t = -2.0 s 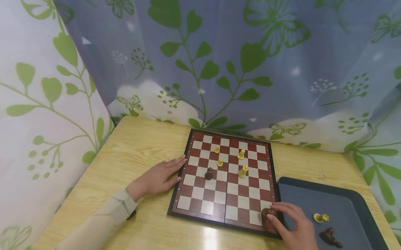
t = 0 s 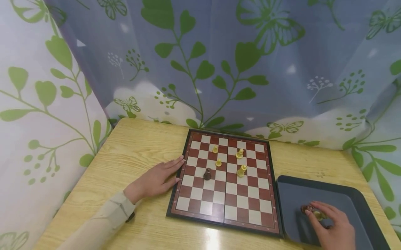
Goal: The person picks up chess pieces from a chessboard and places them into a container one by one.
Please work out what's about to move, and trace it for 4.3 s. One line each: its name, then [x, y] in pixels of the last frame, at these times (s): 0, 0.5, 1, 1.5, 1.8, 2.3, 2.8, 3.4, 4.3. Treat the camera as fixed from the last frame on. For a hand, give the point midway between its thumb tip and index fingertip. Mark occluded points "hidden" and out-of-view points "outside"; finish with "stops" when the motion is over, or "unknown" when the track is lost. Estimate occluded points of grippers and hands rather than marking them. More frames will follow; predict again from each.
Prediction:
dark brown chess piece: [307, 209] [311, 210] [316, 206] [325, 204] [327, 205] [329, 207] [333, 218] [341, 235] [341, 235]
right hand: [304, 204] [308, 204] [313, 200] [323, 198] [327, 199] [327, 201] [324, 200] [282, 191] [243, 168]

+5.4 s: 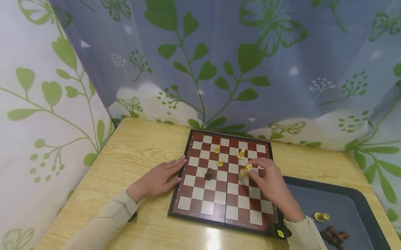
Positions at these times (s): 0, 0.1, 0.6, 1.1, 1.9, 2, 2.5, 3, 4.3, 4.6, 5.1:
tall yellow chess king: [246, 170] [247, 170] [257, 176] [267, 182] [285, 193] [287, 194] [303, 197] [314, 202] [335, 209] [339, 210] [339, 212]
right hand: [244, 166] [245, 168] [255, 173] [264, 177] [281, 186] [282, 187] [298, 188] [310, 193] [335, 202] [341, 204] [339, 207]

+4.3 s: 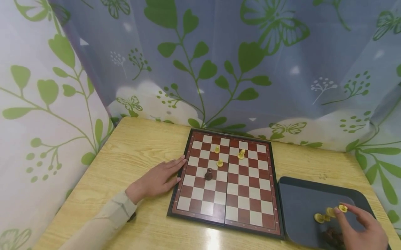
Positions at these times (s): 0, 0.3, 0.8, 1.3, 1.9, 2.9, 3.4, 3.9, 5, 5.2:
tall yellow chess king: [336, 210] [340, 212] [340, 213] [335, 230] stops
right hand: [336, 203] [341, 205] [340, 208] [335, 205] [305, 195] [252, 179] [229, 182] [214, 173] [207, 172] [209, 172]

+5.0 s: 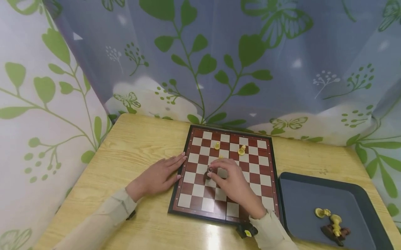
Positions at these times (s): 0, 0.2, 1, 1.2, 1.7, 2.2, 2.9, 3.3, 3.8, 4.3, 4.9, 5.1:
dark brown chess rook: [209, 172] [210, 172] [243, 194] [251, 196] [270, 203] [282, 203] [293, 206] [302, 208] [311, 213] [332, 218] [332, 221] [332, 221]
right hand: [208, 169] [210, 169] [242, 187] [250, 191] [268, 195] [279, 196] [290, 197] [299, 200] [309, 204] [332, 209] [349, 211] [348, 212]

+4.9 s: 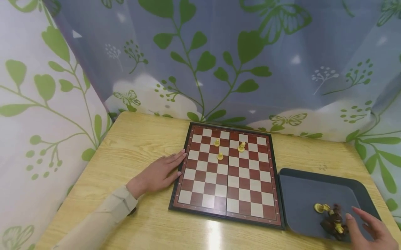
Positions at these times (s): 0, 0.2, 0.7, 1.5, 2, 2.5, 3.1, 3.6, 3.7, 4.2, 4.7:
yellow chess bishop: [241, 147] [241, 147] [241, 147] [241, 147] [241, 147] [241, 147] [240, 144] [243, 142] [244, 143] [252, 154] [258, 161]
right hand: [348, 207] [347, 207] [337, 203] [295, 179] [264, 171] [248, 153] [239, 143] [241, 139] [243, 140] [249, 150] [256, 157]

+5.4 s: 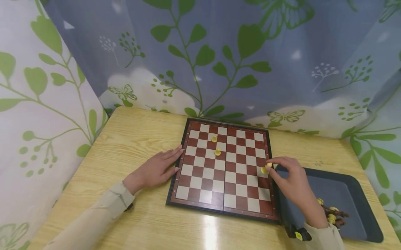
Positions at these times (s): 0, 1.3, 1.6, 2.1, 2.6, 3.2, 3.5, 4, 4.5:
yellow chess bishop: [266, 168] [292, 191] [301, 196] [320, 204] [337, 209] [312, 217] stops
right hand: [263, 164] [288, 183] [297, 187] [315, 194] [334, 201] [335, 198] [329, 195] [291, 183] [241, 171]

